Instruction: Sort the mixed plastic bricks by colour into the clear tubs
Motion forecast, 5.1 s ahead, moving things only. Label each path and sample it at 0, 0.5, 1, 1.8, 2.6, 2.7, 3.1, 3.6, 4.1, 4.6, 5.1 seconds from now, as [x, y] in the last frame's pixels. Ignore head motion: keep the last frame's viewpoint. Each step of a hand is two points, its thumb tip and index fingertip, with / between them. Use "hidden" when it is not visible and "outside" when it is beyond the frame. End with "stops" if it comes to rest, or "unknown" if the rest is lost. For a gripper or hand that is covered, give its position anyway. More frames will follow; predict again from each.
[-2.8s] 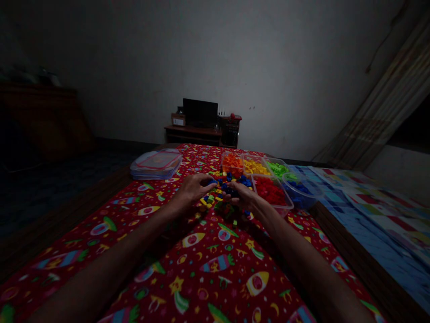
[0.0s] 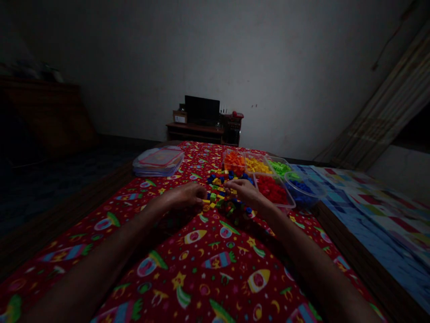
handful of yellow bricks: hidden hidden hidden [205, 196] [215, 184] [217, 186] [219, 188] [243, 174] [260, 163] hidden hidden
left hand: [203, 204]/[202, 205] [205, 209]/[204, 210] [214, 206]/[212, 208] [205, 198]/[200, 202] [213, 186]/[212, 187] [216, 185]/[215, 185] [219, 191]/[222, 181] [207, 175]/[210, 170] [204, 184]/[208, 180] [210, 192]/[215, 184] [213, 196]/[218, 191]
right hand: [226, 187]/[226, 191] [222, 195]/[222, 193] [222, 196]/[222, 197] [224, 190]/[226, 192] [215, 183]/[217, 190] [216, 183]/[214, 186] [217, 178]/[214, 183] unknown

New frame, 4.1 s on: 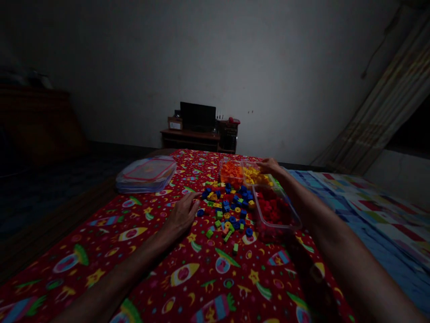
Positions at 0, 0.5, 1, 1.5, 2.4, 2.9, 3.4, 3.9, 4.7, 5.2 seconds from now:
handful of blue bricks: hidden hidden hidden hidden hidden [206, 221] [203, 214] [202, 211] [210, 205] [259, 193]
left hand: [199, 201]/[203, 196] [205, 210]/[211, 200] [209, 215]/[214, 209] [210, 212]/[212, 212] [202, 223]/[202, 220] [204, 215]/[207, 213] [203, 223]/[207, 220] [202, 218]/[205, 217] [211, 212]/[216, 196] [218, 212]/[219, 188]
right hand: [256, 166]/[260, 166] [242, 178]/[240, 182] [226, 207]/[226, 203] [219, 212]/[214, 202] [236, 218]/[235, 217] [225, 202]/[224, 204] [215, 213]/[219, 214] [225, 203]/[226, 205] [222, 208]/[223, 214] unknown

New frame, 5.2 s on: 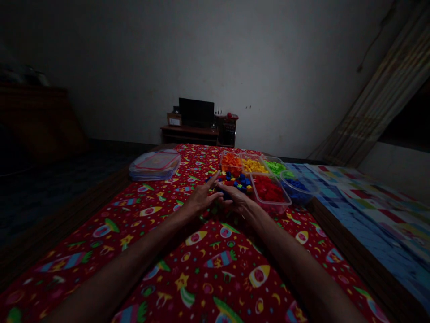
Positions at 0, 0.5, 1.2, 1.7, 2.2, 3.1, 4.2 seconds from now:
handful of blue bricks: [255, 177] [293, 167] hidden hidden hidden hidden hidden
handful of blue bricks: hidden hidden hidden hidden hidden [232, 210] [276, 174]
left hand: [220, 193]/[220, 174] [215, 191]/[219, 178] [239, 227]/[246, 223] [221, 205]/[224, 206] [225, 205]/[229, 201] [232, 215]/[234, 211] [228, 202]/[233, 201]

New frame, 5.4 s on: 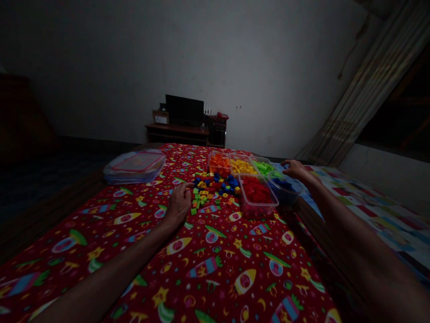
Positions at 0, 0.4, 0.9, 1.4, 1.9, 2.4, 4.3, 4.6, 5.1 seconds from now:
handful of green bricks: [199, 202] [199, 202] [199, 202] [199, 202] [193, 200] [195, 210] [203, 194] [206, 192] [218, 188]
left hand: [188, 191]/[193, 186] [192, 195]/[195, 188] [196, 199]/[199, 193] [198, 202]/[201, 198] [193, 196]/[192, 197] [191, 208]/[201, 206] [200, 185]/[207, 181] [195, 183]/[201, 183] [205, 208]/[208, 203]
right hand: [285, 171]/[280, 167] [224, 183]/[220, 187] [205, 204]/[203, 203] [211, 197]/[213, 196] [216, 201]/[214, 202] [204, 212]/[199, 207] [204, 186]/[204, 186] [205, 183]/[206, 184] [214, 181]/[219, 183]

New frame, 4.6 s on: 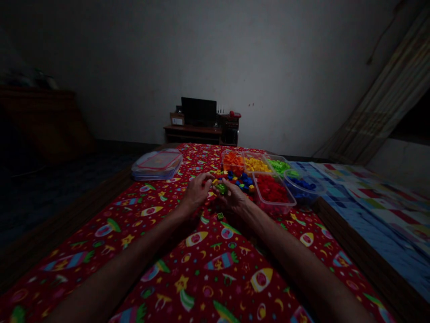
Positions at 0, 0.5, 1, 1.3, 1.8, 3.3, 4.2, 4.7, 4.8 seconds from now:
pile of mixed plastic bricks: [234, 183] [234, 183] [234, 183] [234, 183] [234, 183] [226, 188] [229, 193] [228, 195] [218, 207]
handful of green bricks: [222, 188] [233, 185] [250, 166] [261, 153] [278, 163] hidden hidden hidden hidden
left hand: [211, 180]/[216, 180] [220, 204]/[223, 200] [217, 189]/[219, 172] [206, 188]/[208, 179] [202, 187]/[205, 182] [228, 174]/[229, 180] [222, 178]/[224, 179] [217, 182]/[221, 181] [216, 178]/[219, 178]
right hand: [220, 180]/[221, 181] [229, 178]/[233, 180] [219, 182]/[223, 186] [249, 152]/[253, 156] [269, 154]/[276, 155] [228, 193]/[226, 190] [240, 181]/[239, 183] [239, 189]/[235, 188] [241, 182]/[236, 182]

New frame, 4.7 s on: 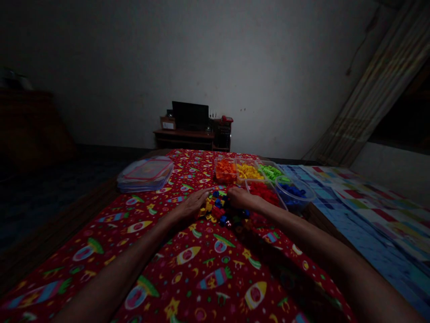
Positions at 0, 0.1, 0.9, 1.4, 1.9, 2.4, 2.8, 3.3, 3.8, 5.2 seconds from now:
pile of mixed plastic bricks: [221, 207] [211, 221] stops
few green bricks: hidden hidden hidden [202, 203] [195, 203] [195, 196] [196, 194] [200, 192] [214, 206] [270, 174]
left hand: [209, 192]/[214, 190] [209, 188]/[211, 187] [202, 202]/[207, 197] [202, 204]/[205, 202] [193, 209]/[197, 204] [198, 200]/[197, 201] [201, 198]/[198, 199] [206, 197]/[205, 195] [210, 199]/[214, 198] [180, 196]/[185, 196]
right hand: [232, 198]/[229, 197] [234, 191]/[229, 190] [227, 194]/[223, 194] [220, 194]/[219, 195] [225, 189]/[222, 186] [245, 191]/[241, 191] [238, 202]/[235, 203] [230, 194]/[226, 196] [207, 191]/[206, 201] unknown

